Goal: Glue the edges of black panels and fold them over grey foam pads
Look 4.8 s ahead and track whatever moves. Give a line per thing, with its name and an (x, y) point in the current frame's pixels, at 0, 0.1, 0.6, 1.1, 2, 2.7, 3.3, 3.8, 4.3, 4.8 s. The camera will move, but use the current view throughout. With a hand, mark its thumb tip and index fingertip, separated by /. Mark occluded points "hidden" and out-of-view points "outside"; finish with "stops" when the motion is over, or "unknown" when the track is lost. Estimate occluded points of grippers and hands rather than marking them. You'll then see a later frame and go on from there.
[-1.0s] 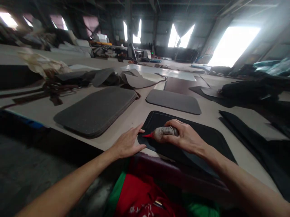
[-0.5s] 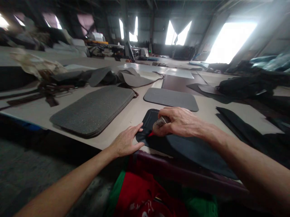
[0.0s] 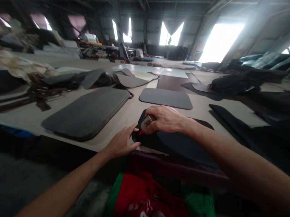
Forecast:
glue bottle with red nozzle: (148, 123) (155, 123) (201, 134) (262, 152) (189, 131) (158, 125) (157, 125) (213, 110) (215, 101) (211, 111)
left hand: (138, 142)/(138, 124) (138, 142)/(138, 124) (139, 142)/(138, 124) (139, 141)/(137, 124) (139, 142)/(138, 125) (138, 143)/(137, 123) (131, 135)/(135, 124) (132, 136)/(139, 128) (131, 134)/(135, 125) (130, 132)/(136, 127)
right hand: (149, 130)/(151, 122) (156, 129)/(158, 123) (207, 137)/(203, 132) (270, 157)/(265, 148) (191, 134)/(188, 129) (160, 127)/(159, 122) (159, 128)/(158, 122) (223, 106)/(214, 107) (213, 103)/(217, 102) unknown

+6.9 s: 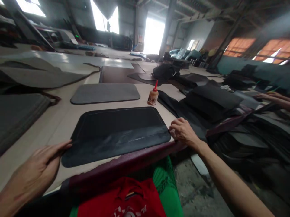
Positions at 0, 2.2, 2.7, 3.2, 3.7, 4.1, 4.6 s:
grey foam pad: (16, 118) outside outside outside (36, 147) (111, 118) (120, 126)
right hand: (175, 130)/(169, 132) (95, 129)/(96, 126) (63, 110)/(59, 115) (43, 106)/(44, 109) (99, 93)/(105, 93) (158, 111)/(164, 113) (162, 122)/(167, 125)

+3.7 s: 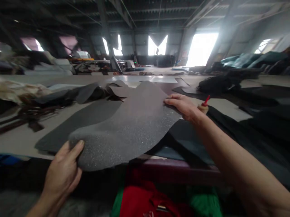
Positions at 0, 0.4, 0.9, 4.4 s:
grey foam pad: (129, 130) (164, 123) (168, 132) (174, 140)
left hand: (89, 140)/(88, 134) (132, 125)/(131, 123) (141, 129)/(138, 130) (138, 124)/(136, 126)
right hand: (164, 103)/(166, 103) (211, 126)/(218, 130) (214, 140)/(220, 145) (211, 143)/(213, 146)

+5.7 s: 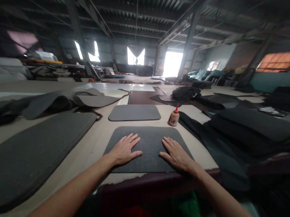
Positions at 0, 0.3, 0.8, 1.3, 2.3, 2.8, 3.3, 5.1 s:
black panel with glossy band: hidden hidden hidden hidden hidden (146, 151) (134, 91) hidden
grey foam pad: (149, 148) (149, 148) (149, 148) (149, 148) (150, 159) (144, 142) (133, 77) (134, 111)
plain black panel: (258, 124) (258, 124) (258, 124) (258, 124) hidden hidden hidden (268, 113)
left hand: (142, 153)/(141, 139) (138, 150)/(137, 136) (139, 150)/(136, 136) (152, 141)/(152, 132) (114, 215)/(124, 172) (84, 158)/(98, 156) (97, 80)/(100, 79) unknown
right hand: (161, 153)/(162, 140) (166, 144)/(168, 134) (161, 143)/(165, 134) (159, 149)/(161, 138) (185, 183)/(178, 160) unknown

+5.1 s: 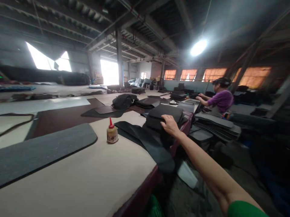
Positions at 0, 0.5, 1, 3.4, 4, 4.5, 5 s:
glue bottle with red nozzle: (112, 134) (112, 134) (112, 134) (99, 145) (65, 201) outside outside
plain black panel: (166, 112) (168, 112) (165, 119) hidden outside stops
right hand: (161, 123)/(159, 118) (170, 119)/(170, 120) (165, 129)/(160, 128) (97, 153)/(98, 145) outside/(74, 184) outside outside

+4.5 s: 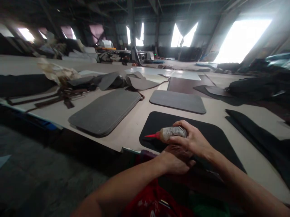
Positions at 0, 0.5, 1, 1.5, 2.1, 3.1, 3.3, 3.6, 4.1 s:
glue bottle with red nozzle: (170, 134) (164, 135) (158, 120) (162, 109) (201, 112) outside (281, 182) (207, 151) (169, 130)
left hand: (195, 162)/(197, 154) (196, 162)/(194, 155) (197, 163)/(196, 151) (198, 164)/(196, 152) (195, 162)/(197, 151) (193, 160)/(196, 151) (193, 158)/(196, 150) (156, 127)/(160, 123) (140, 128)/(144, 125)
right hand: (170, 138)/(173, 129) (165, 138)/(166, 130) (157, 123)/(160, 118) (161, 110)/(164, 107) (202, 114)/(206, 111) outside (276, 185)/(281, 178) (209, 157)/(209, 147) (170, 133)/(172, 125)

